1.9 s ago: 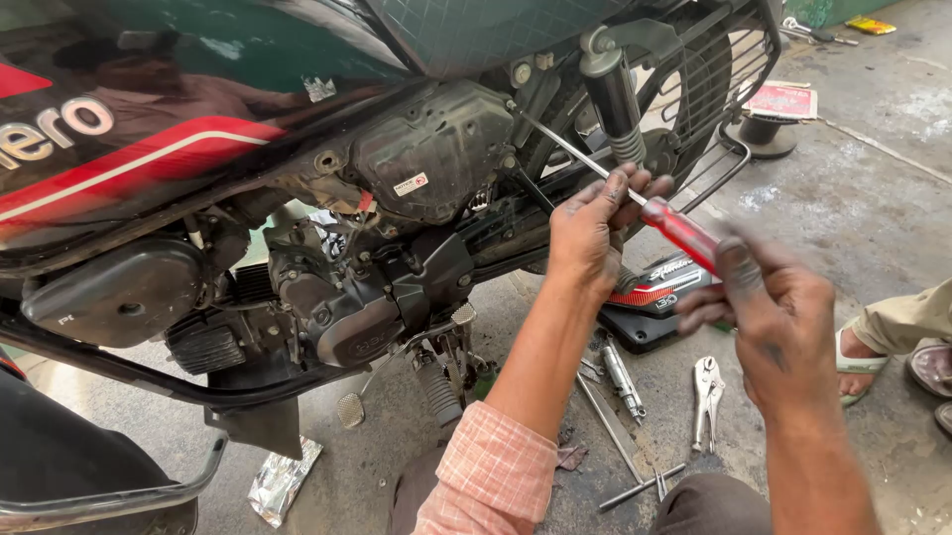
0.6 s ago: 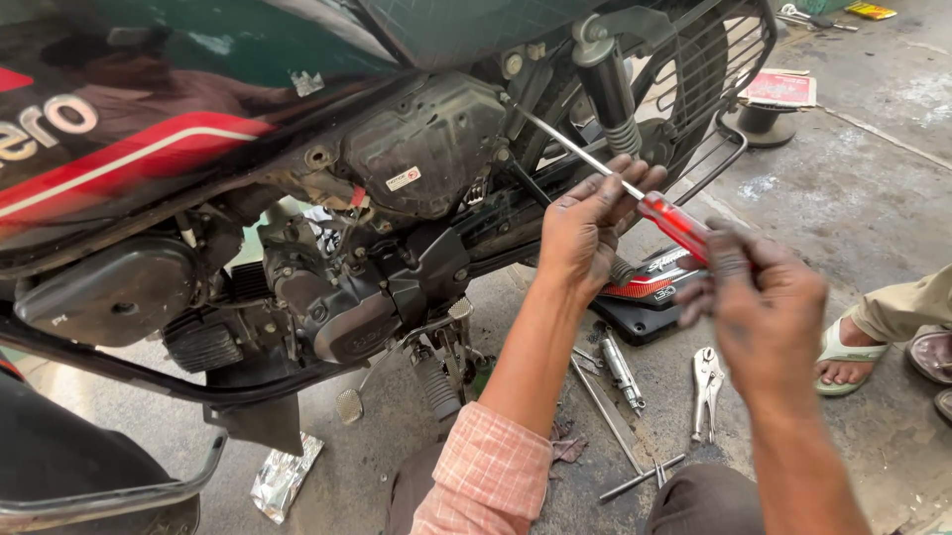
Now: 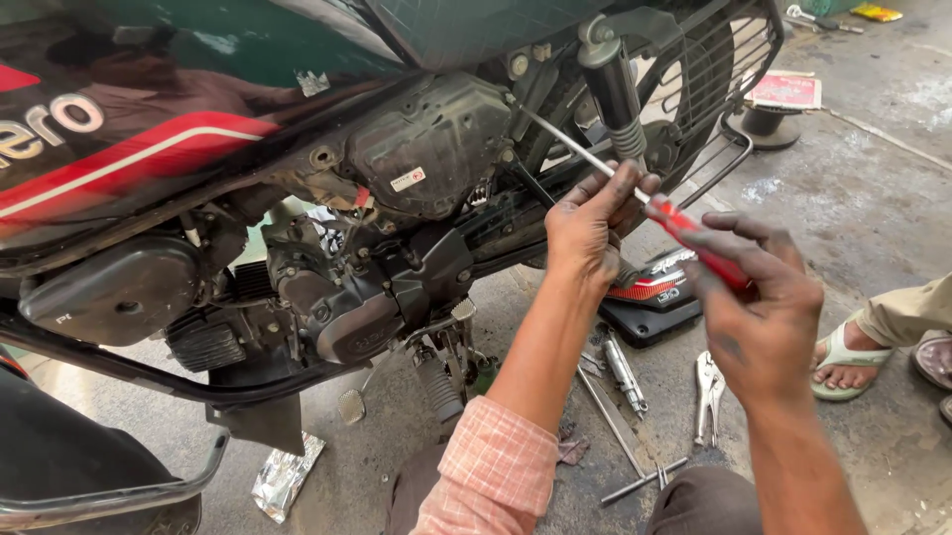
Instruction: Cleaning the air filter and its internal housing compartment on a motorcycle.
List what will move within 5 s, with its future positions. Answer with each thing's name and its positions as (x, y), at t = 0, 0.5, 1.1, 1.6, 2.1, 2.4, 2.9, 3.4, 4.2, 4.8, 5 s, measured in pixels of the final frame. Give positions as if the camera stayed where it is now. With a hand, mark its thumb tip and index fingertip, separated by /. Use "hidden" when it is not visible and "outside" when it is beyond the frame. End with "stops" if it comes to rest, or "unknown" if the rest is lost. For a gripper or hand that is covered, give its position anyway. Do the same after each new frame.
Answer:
red-handled screwdriver: (640, 195) (638, 203) (622, 206) (612, 314) (537, 399) (503, 412) (507, 485) (497, 486) (477, 452) stops
left hand: (626, 173)/(626, 165) (623, 181)/(627, 177) (612, 184)/(632, 164) (612, 300)/(626, 280) (539, 393)/(552, 374) (509, 408)/(521, 386) (505, 505)/(495, 496) (503, 495)/(491, 487) (422, 230)/(381, 206) (458, 176)/(366, 179) (458, 177)/(366, 184)
right hand: (688, 259)/(698, 230) (691, 265)/(726, 206) (597, 123)/(595, 118) (523, 94)/(510, 103) (517, 77)/(519, 88) (551, 120)/(560, 131) (618, 421)/(616, 410) (590, 396)/(584, 381) (516, 94)/(541, 90) (477, 103)/(505, 61) (474, 115)/(506, 71)

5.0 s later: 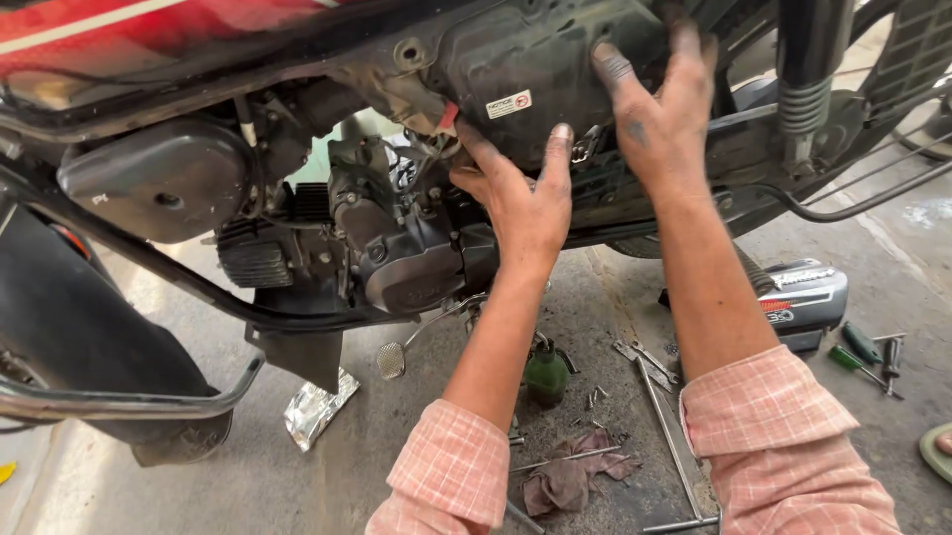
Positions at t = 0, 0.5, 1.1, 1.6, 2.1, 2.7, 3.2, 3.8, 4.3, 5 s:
black plastic air filter cover: (553, 74) (554, 73) (660, 96) (710, 161) (817, 342) (643, 391) (630, 492) (564, 507) (549, 507) (559, 504)
left hand: (562, 133)/(450, 121) (571, 160)/(448, 117) (644, 211)/(535, 170) (668, 301)/(599, 248) outside (559, 416)/(555, 386) (537, 478)/(531, 501) (501, 487)/(478, 471) (523, 514)/(519, 483) (532, 515)/(530, 484)
right hand: (602, 55)/(659, 3) (588, 78)/(669, 24) outside/(767, 14) (842, 17)/(784, 56) (829, 294)/(801, 257) (728, 363)/(724, 337) (689, 503)/(660, 477) (641, 450)/(634, 432) (578, 57)/(578, 33) (571, 55)/(570, 39)

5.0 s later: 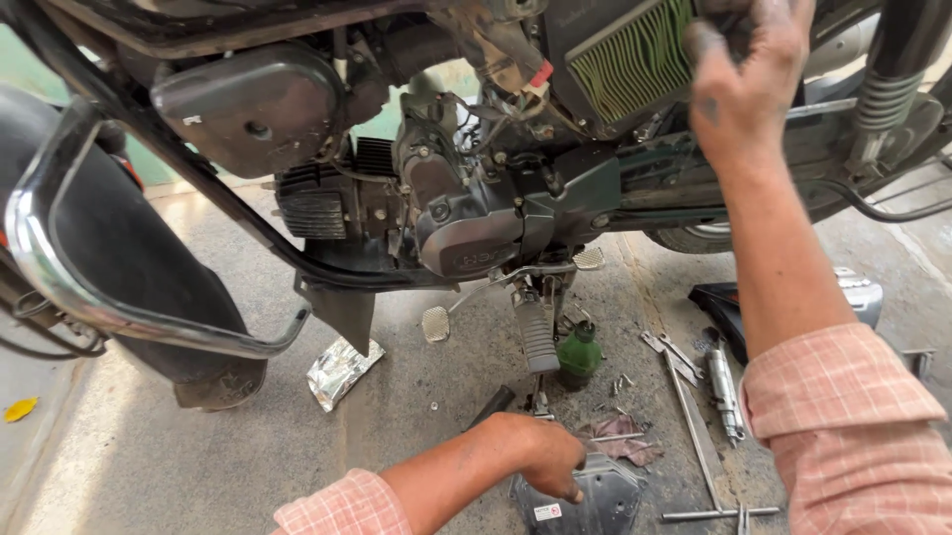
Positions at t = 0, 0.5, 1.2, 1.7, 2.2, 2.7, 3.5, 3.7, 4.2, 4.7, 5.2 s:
green pleated air filter: (637, 62) (646, 152) (669, 343) (709, 370) outside (758, 394) (377, 427) (355, 439) (307, 397) (336, 416) (311, 382)
left hand: (575, 503)/(569, 473) (570, 492)/(560, 464) (600, 339)/(595, 319) (589, 356)/(597, 302) (581, 380)/(604, 362) (571, 379)/(588, 362) outside (291, 520)/(307, 498) outside outside outside
right hand: (713, 34)/(720, 16) (705, 94)/(687, 66) (742, 305)/(721, 280) (797, 405)/(789, 379) (934, 487)/outside (796, 428)/(807, 432) (415, 424)/(414, 410) (395, 436)/(374, 418) (339, 440)/(332, 433) (346, 449)/(335, 448) (337, 424)/(330, 416)

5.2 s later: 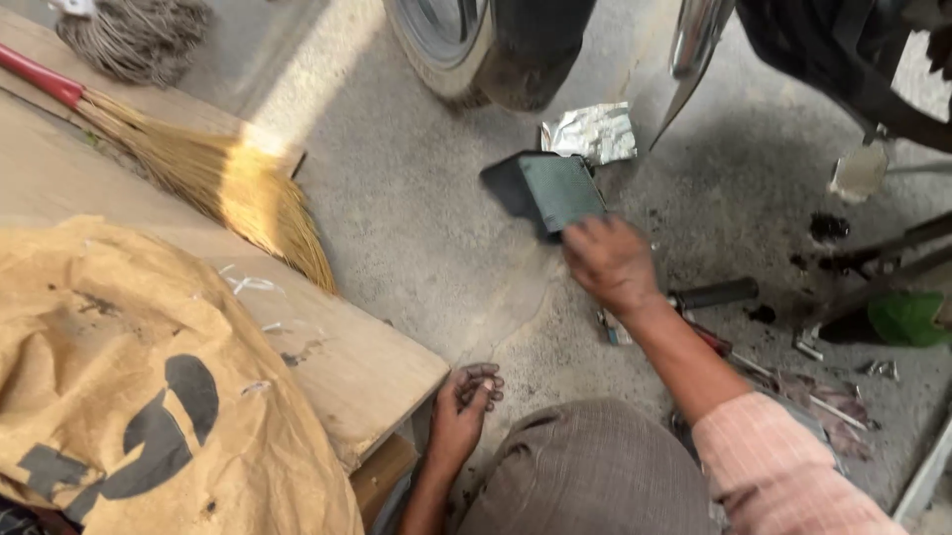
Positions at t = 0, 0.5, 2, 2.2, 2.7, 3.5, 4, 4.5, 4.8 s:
green pleated air filter: (553, 193) (572, 220) (551, 298) (523, 293) (553, 278) (494, 261) (485, 235) (501, 231) (526, 200)
left hand: (489, 384)/(495, 373) (490, 374)/(499, 365) (478, 301)/(496, 287) (468, 298)/(486, 287) (513, 315)/(521, 285) (476, 419)/(494, 391) (478, 425)/(496, 400) (485, 427)/(503, 406) (485, 432)/(502, 411)
right hand: (573, 258)/(575, 246) (581, 256)/(586, 248) (603, 314)/(585, 279) (595, 312)/(587, 290) (630, 257)/(605, 294) (537, 272)/(534, 290) (534, 269)/(528, 281) (540, 267)/(534, 283) (570, 247)/(562, 262)

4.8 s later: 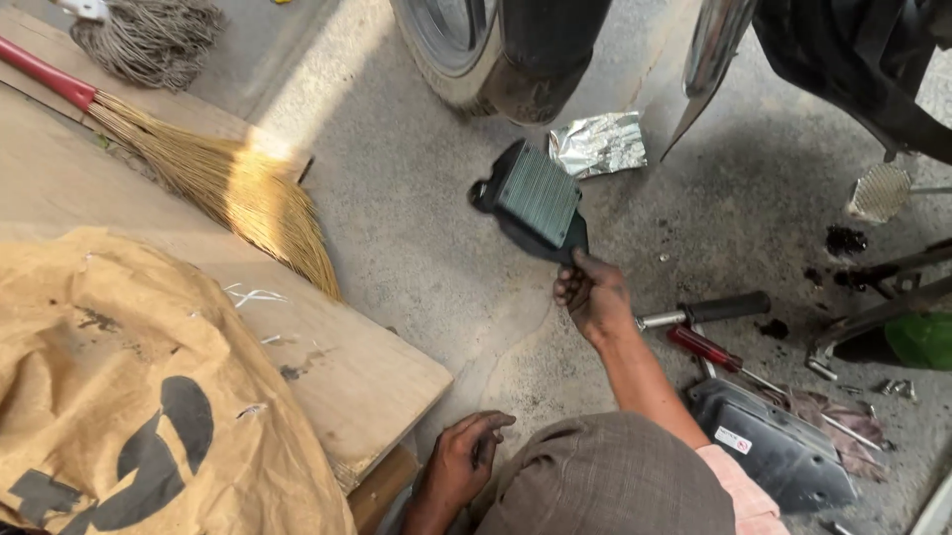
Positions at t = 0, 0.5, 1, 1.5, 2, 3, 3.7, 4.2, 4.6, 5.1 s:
green pleated air filter: (535, 199) (509, 198) (513, 211) (496, 234) (509, 228) (513, 269) (538, 272) (524, 192) (494, 210) (492, 214)
left hand: (491, 435)/(508, 415) (490, 432)/(506, 415) (493, 433)/(508, 415) (491, 437)/(506, 421) (491, 437)/(503, 421) (446, 334)/(491, 306) (456, 306)/(477, 275) (491, 368)/(504, 351) (483, 391)/(494, 379) (487, 396)/(498, 386)
right hand: (580, 248)/(572, 263) (554, 240)/(551, 251) (537, 257)/(536, 274) (537, 267)/(534, 282) (532, 272)/(524, 283) (616, 267)/(595, 249) (644, 285)/(643, 245) (562, 258)/(570, 244) (539, 268)/(535, 253) (533, 264)/(538, 257)

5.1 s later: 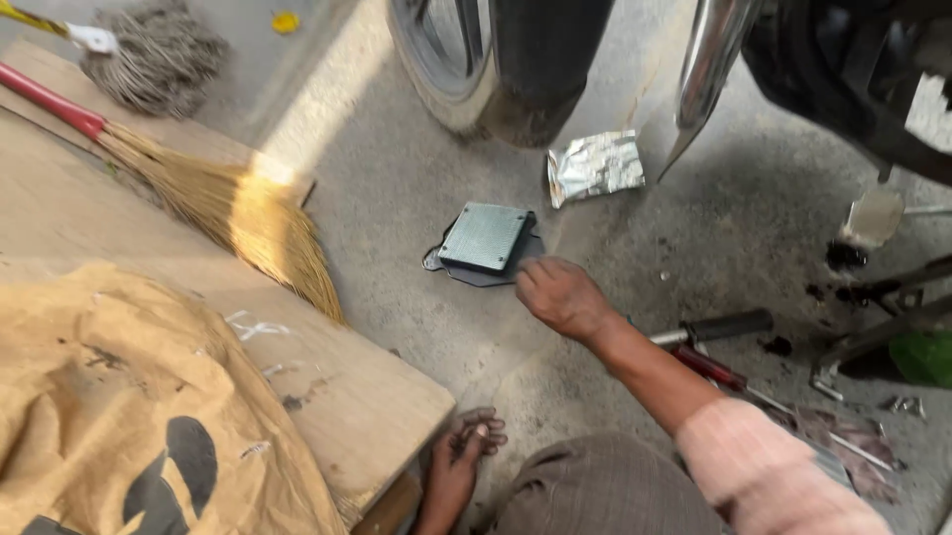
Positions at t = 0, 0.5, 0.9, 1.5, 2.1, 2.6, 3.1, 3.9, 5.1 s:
green pleated air filter: (485, 241) (613, 278) (638, 320) (617, 327) (654, 339) (895, 391) outside outside outside
dirty pinkish rag: (845, 447) (845, 447) (845, 447) (811, 423) (948, 484) outside outside outside outside
left hand: (483, 423)/(494, 412) (512, 339)/(519, 304) (554, 310)/(573, 298) (567, 342)/(585, 337) (591, 336)/(590, 322) (838, 336)/(807, 302) outside outside outside
right hand: (527, 290)/(532, 283) (700, 311)/(716, 305) (810, 368)/(784, 367) (850, 440)/(793, 406) outside outside outside outside outside

